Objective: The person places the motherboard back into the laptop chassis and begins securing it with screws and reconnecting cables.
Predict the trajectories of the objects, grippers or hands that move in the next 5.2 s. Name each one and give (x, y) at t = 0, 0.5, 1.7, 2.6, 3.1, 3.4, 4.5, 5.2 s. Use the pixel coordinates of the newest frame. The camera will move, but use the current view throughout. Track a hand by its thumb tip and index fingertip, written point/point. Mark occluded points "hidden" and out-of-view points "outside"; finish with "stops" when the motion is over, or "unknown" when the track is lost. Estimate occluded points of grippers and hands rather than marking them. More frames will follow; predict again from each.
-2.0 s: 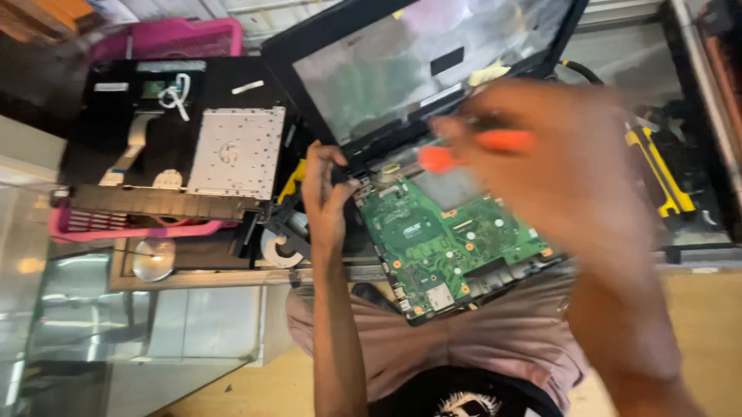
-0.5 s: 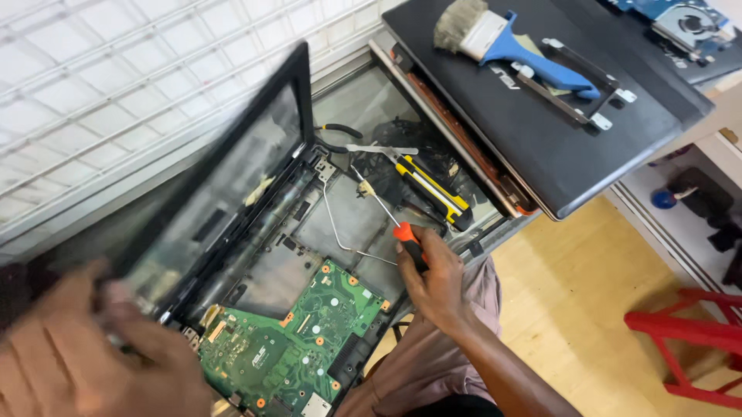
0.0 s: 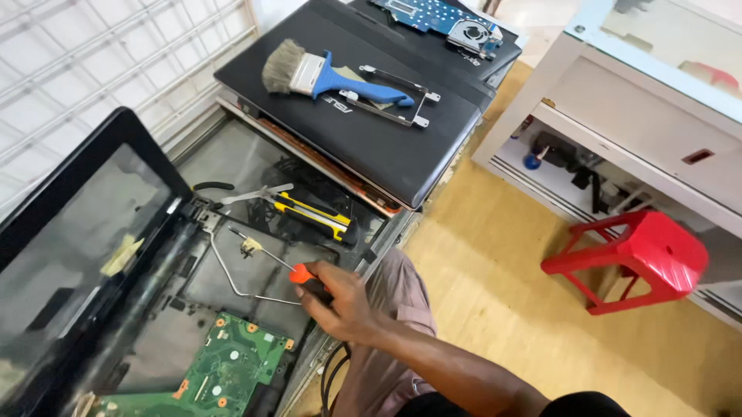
orange and black screwdriver: (298, 272) (296, 269) (318, 263) (311, 252) (312, 262) (312, 257) (287, 278) (294, 264)
open black ASUS laptop with green motherboard: (156, 299) (133, 331) (128, 336) (132, 338) (138, 326) (136, 312) (143, 328) (143, 328)
right hand: (296, 292)/(299, 279) (299, 290)/(303, 277) (313, 285)/(306, 278) (308, 272)/(309, 269) (308, 282)/(309, 274) (310, 280)/(311, 264) (292, 300)/(298, 294) (294, 286)/(301, 275)

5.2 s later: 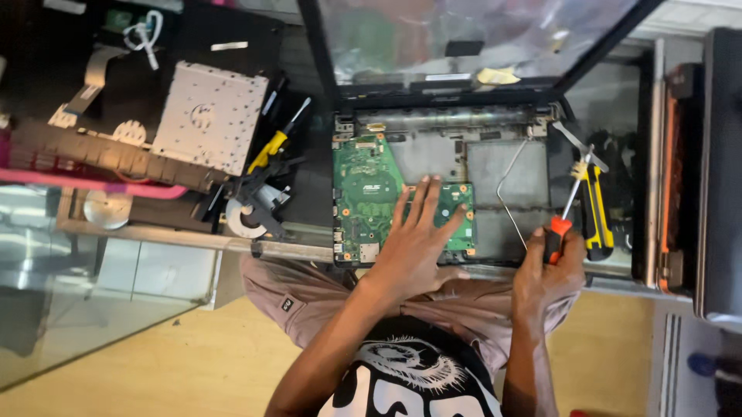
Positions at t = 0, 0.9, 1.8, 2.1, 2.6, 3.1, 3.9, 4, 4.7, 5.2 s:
orange and black screwdriver: (562, 222) (518, 242) (487, 241) (484, 240) (479, 242) (477, 242) (481, 247) (478, 249) (471, 258) (476, 252)
left hand: (465, 278)/(466, 210) (468, 242)/(470, 205) (447, 218)/(447, 204) (455, 221)/(450, 206) (431, 210)/(439, 204) (439, 217)/(435, 210) (437, 233)/(441, 221) (437, 235)/(439, 221) (423, 245)/(426, 217) (470, 233)/(465, 197)
right hand: (541, 233)/(553, 232) (503, 253)/(515, 247) (479, 247)/(486, 241) (481, 245)/(485, 240) (478, 243)/(482, 240) (478, 245)/(480, 242) (478, 249)/(478, 242) (477, 252)/(478, 244) (473, 253)/(474, 252) (471, 245)/(480, 249)

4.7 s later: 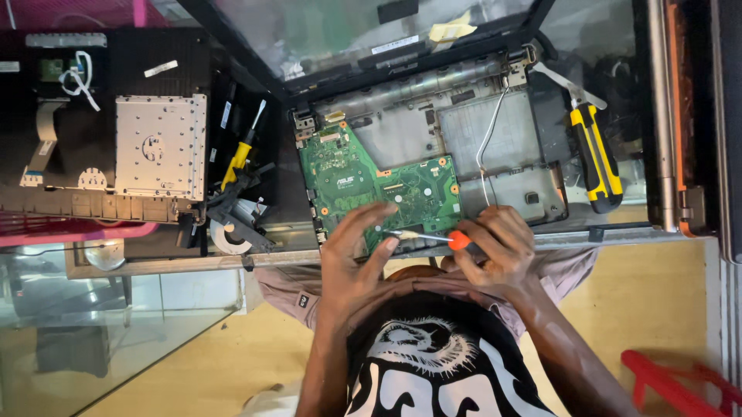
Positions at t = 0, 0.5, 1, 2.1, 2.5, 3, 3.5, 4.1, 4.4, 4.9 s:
orange and black screwdriver: (454, 240) (461, 231) (464, 217) (467, 246) (462, 256) (503, 242) (569, 178) (476, 151) (473, 151) (490, 185)
left hand: (395, 239)/(393, 209) (451, 212)/(438, 175) (411, 187)/(417, 170) (383, 223)/(384, 215) (385, 232)/(389, 227) (406, 215)/(392, 176) (470, 262)/(450, 184) (465, 259)/(448, 184) (468, 263)/(446, 185) (424, 212)/(428, 196)
right hand: (456, 235)/(457, 233) (454, 225)/(465, 227) (465, 223)/(472, 229) (461, 255)/(470, 253) (464, 266)/(471, 261) (499, 262)/(510, 240) (578, 177)/(652, 138) (487, 132)/(510, 119) (481, 131)/(506, 117) (511, 163)/(541, 144)

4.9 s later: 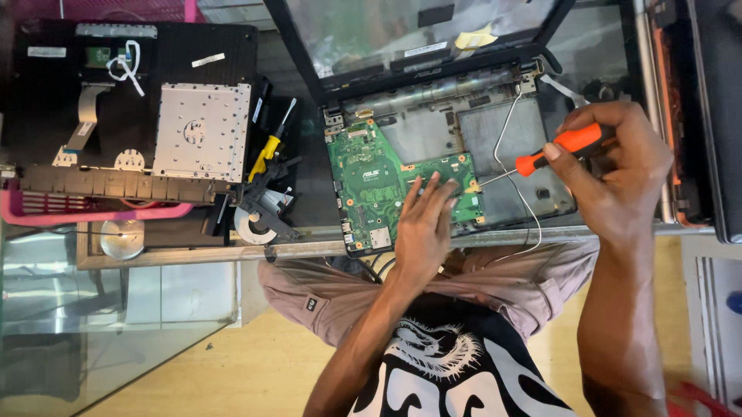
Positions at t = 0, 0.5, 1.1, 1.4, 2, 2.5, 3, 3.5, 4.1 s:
orange and black screwdriver: (526, 164) (530, 168) (531, 168) (531, 168) (526, 174) (523, 141) (512, 135) (508, 172) (510, 191)
left hand: (452, 202)/(457, 186) (449, 203)/(458, 189) (446, 203)/(456, 192) (448, 202)/(457, 193) (454, 205)/(456, 194) (481, 208)/(462, 176) (476, 207)/(463, 177) (441, 196)/(444, 185) (419, 191)/(431, 191)
right hand: (546, 143)/(574, 125) (552, 143)/(581, 130) (555, 141)/(584, 130) (552, 143)/(581, 130) (540, 152)/(570, 144) (532, 122)/(558, 112) (514, 125)/(538, 103) (522, 152)/(550, 136) (534, 176)/(569, 169)

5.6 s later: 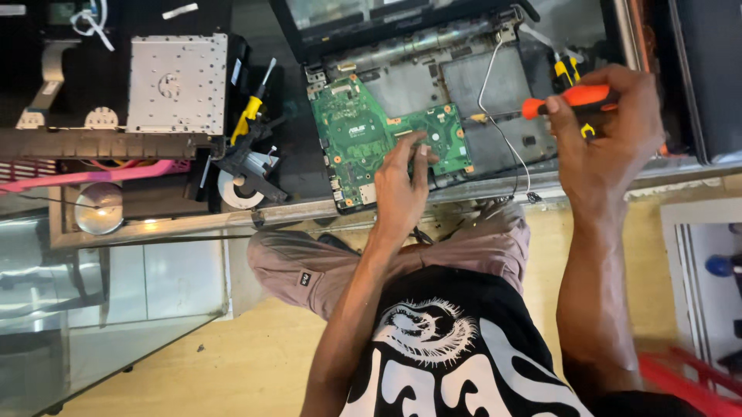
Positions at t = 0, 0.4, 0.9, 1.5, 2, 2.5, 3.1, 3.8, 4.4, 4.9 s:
orange and black screwdriver: (534, 109) (509, 84) (504, 78) (474, 73) (473, 65) (477, 57) (486, 54) (472, 61) stops
left hand: (425, 149)/(427, 135) (428, 148)/(431, 136) (428, 148)/(431, 139) (431, 149)/(433, 139) (464, 91)/(458, 73) (465, 89)/(470, 79) (470, 87)/(469, 68) (459, 202)/(451, 150) (429, 194)/(450, 155) (435, 192)/(449, 155)
right hand: (552, 93)/(587, 81) (519, 69)/(550, 51) (503, 68)/(535, 50) (481, 84)/(482, 43) (439, 47)/(510, 40) (477, 16)/(535, 29) (514, 53)/outside (479, 68)/(470, 31) (481, 58)/(484, 39) (479, 52)/(493, 49)

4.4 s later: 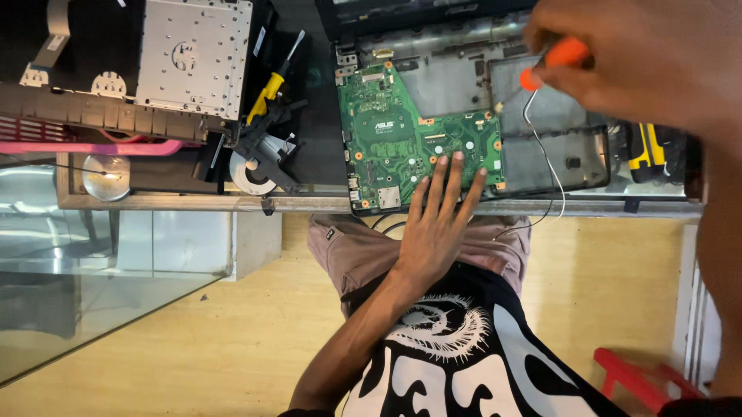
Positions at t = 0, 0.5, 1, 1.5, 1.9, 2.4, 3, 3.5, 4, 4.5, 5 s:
orange and black screwdriver: (533, 78) (532, 82) (530, 87) (553, 121) (548, 201) (559, 215) (558, 224) (536, 228) (535, 228) (556, 231) (546, 229)
left hand: (452, 209)/(483, 172) (459, 208)/(483, 173) (457, 211)/(482, 172) (468, 215)/(445, 162) (448, 235)/(447, 215) (464, 239)/(459, 221) (448, 230)/(455, 219) (447, 227)/(454, 222) (455, 237)/(456, 225) (445, 229)/(449, 234) (443, 228)/(449, 239)
right hand: (542, 75)/(550, 53) (542, 68)/(559, 67) (558, 83)/(547, 85) (567, 87)/(585, 88) (581, 189)/(588, 169) (591, 214)/(598, 196) (591, 227)/(603, 214) (557, 224)/(565, 226) (557, 224)/(564, 222) (581, 232)/(593, 221) (567, 229)/(577, 223)

